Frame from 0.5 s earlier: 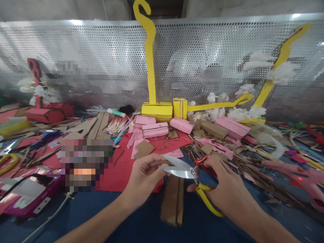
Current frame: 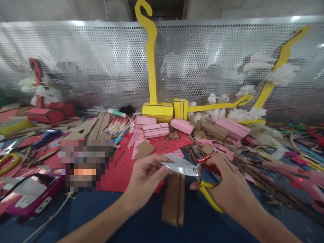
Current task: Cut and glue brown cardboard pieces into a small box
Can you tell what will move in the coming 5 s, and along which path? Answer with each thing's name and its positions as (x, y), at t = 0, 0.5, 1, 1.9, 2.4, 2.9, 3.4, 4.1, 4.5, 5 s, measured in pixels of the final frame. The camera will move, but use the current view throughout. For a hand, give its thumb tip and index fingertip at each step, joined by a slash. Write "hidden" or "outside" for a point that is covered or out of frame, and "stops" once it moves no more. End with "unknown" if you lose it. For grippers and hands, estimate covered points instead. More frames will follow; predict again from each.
red and yellow handled scissors: (196, 171) (195, 176) (197, 177) (197, 175) (197, 176) (197, 175) (197, 176) (197, 179) (198, 180) (198, 176)
small brown cardboard square: (169, 161) (170, 168) (171, 168) (173, 167) (172, 168) (172, 168) hidden hidden hidden hidden
left hand: (172, 167)/(172, 165) (174, 170)/(175, 172) (175, 173)/(179, 172) (173, 170)/(174, 169) (173, 169)/(173, 168) (173, 170)/(174, 169) (171, 170)/(174, 169) (170, 172)/(176, 171) (171, 172)/(176, 171) (171, 169)/(175, 171)
right hand: (197, 176)/(208, 170) (193, 185)/(206, 173) (194, 181)/(210, 179) (193, 185)/(205, 168) (195, 182)/(205, 169) (194, 182)/(205, 169) (193, 182)/(206, 174) (194, 187)/(205, 174) (190, 190)/(203, 176) (194, 181)/(211, 179)

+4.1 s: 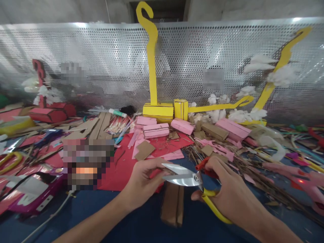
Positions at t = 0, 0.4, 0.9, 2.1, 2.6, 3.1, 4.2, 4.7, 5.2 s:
red and yellow handled scissors: (197, 179) (198, 181) (198, 176) (191, 173) (191, 175) (192, 173) (193, 177) (190, 173) (190, 170)
small brown cardboard square: hidden hidden hidden (170, 162) (173, 167) hidden (169, 167) hidden hidden
left hand: (170, 172)/(176, 171) (171, 172)/(176, 171) (171, 169)/(175, 170) (168, 164)/(165, 161) (169, 166)/(167, 163) (168, 165)/(165, 163) (174, 172)/(170, 173) (174, 168)/(170, 171) (173, 170)/(173, 168)
right hand: (194, 187)/(204, 174) (190, 190)/(202, 177) (193, 181)/(210, 180) (192, 187)/(198, 170) (190, 192)/(197, 174) (191, 186)/(199, 175) (189, 188)/(199, 173) (191, 181)/(197, 173) (193, 175)/(198, 168)

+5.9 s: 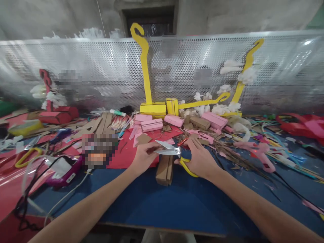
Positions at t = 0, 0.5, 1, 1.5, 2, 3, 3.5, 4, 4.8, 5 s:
red and yellow handled scissors: (178, 151) (178, 150) (179, 148) (178, 148) (177, 151) (187, 138) (189, 135) stops
small brown cardboard square: hidden (160, 148) (162, 148) (164, 147) (157, 148) (160, 143) (167, 147) (170, 150) (180, 143) (178, 145)
open brown cardboard box: (165, 169) (165, 169) (165, 169) (165, 169) (165, 169) (165, 169) (165, 169) (165, 169) (168, 147) (166, 147)
left hand: (164, 150)/(163, 150) (162, 150)/(165, 150) (165, 148)/(168, 146) (162, 146)/(164, 146) (162, 149)/(166, 148) (161, 143)/(161, 140) (166, 149)/(166, 142) (170, 153)/(170, 146) (161, 145)/(161, 137) (167, 150)/(161, 137)
right hand: (178, 158)/(183, 148) (177, 158)/(184, 152) (178, 156)/(186, 155) (177, 157)/(182, 145) (178, 159)/(184, 152) (189, 144)/(192, 142) (181, 148)/(177, 143) (176, 151)/(175, 153) (185, 143)/(182, 144) (183, 144)/(180, 143)

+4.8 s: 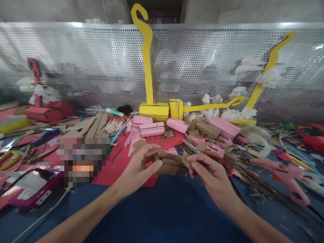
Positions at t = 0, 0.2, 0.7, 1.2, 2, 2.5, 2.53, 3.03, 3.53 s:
small brown cardboard square: (186, 160) (183, 163) (183, 165) (183, 171) (184, 172) (185, 173) (185, 174) (185, 173) (195, 157)
open brown cardboard box: (170, 163) (168, 163) (167, 169) (172, 172) (173, 172) (173, 173) (173, 173) (173, 173) (164, 154)
left hand: (161, 163)/(162, 151) (169, 170)/(162, 150) (169, 178)/(171, 157) (173, 182)/(178, 160) (175, 184)/(179, 160) (175, 184)/(179, 161) (175, 184)/(179, 161) (174, 183)/(178, 160) (165, 159)/(159, 144)
right hand: (193, 162)/(189, 161) (190, 163)/(186, 159) (186, 167)/(190, 174) (185, 176)/(192, 184) (185, 172)/(193, 189) (186, 173)/(194, 190) (186, 173)/(195, 190) (186, 172)/(195, 190) (195, 159)/(200, 173)

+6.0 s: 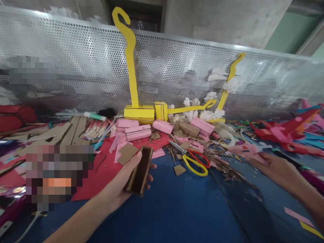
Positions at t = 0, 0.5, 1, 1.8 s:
open brown cardboard box: (140, 171) (143, 172) (143, 182) (145, 185)
pink hot glue gun: hidden (196, 140) (185, 156) hidden
left hand: (142, 153)/(151, 160) (145, 155)/(153, 161) (146, 161)/(157, 182) (151, 164)/(159, 185)

